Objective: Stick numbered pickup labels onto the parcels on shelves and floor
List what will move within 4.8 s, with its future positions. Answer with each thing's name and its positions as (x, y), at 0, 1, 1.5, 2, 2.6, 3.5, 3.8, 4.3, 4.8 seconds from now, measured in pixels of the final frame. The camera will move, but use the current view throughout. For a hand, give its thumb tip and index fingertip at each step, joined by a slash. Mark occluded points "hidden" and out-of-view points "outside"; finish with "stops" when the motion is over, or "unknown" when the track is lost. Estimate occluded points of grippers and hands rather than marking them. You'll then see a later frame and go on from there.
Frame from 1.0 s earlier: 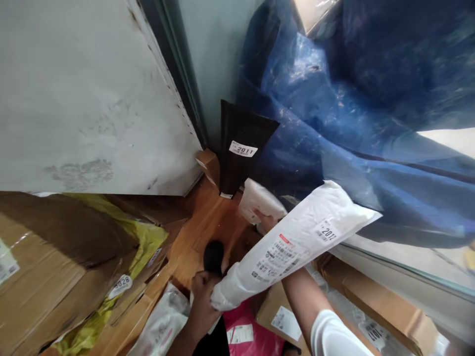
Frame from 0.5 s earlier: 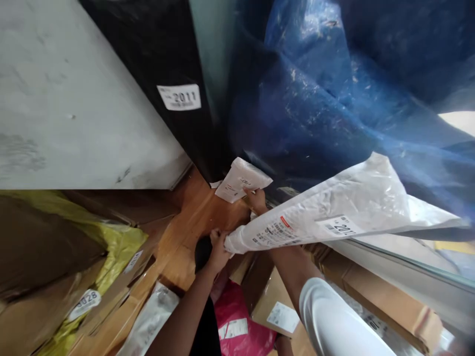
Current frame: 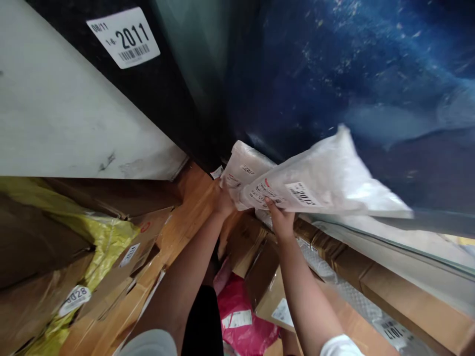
long white mailer labeled 2012: (304, 185) (276, 180) stops
long white mailer labeled 1017: (360, 302) (360, 302) (360, 302) (360, 302) (360, 302) (360, 273) (382, 328) (378, 215) (376, 207)
long narrow cardboard box: (386, 287) (386, 287) (386, 287) (386, 287) (439, 283) outside outside outside outside
right hand: (266, 200)/(275, 187) (255, 195)/(260, 187) (251, 193)/(258, 186) (344, 279)/(334, 277) outside outside outside outside outside

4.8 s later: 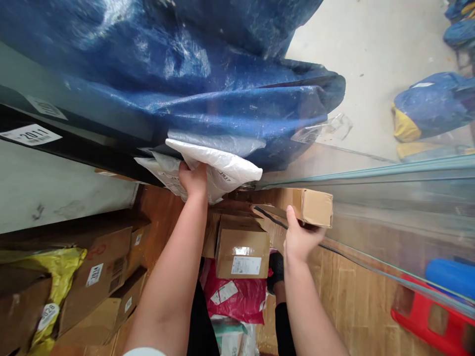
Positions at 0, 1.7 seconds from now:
long narrow cardboard box: (297, 205) (283, 194)
left hand: (205, 159)/(198, 160) (187, 281)/(187, 278)
right hand: (293, 207)/(314, 206) (205, 186)/(218, 174)

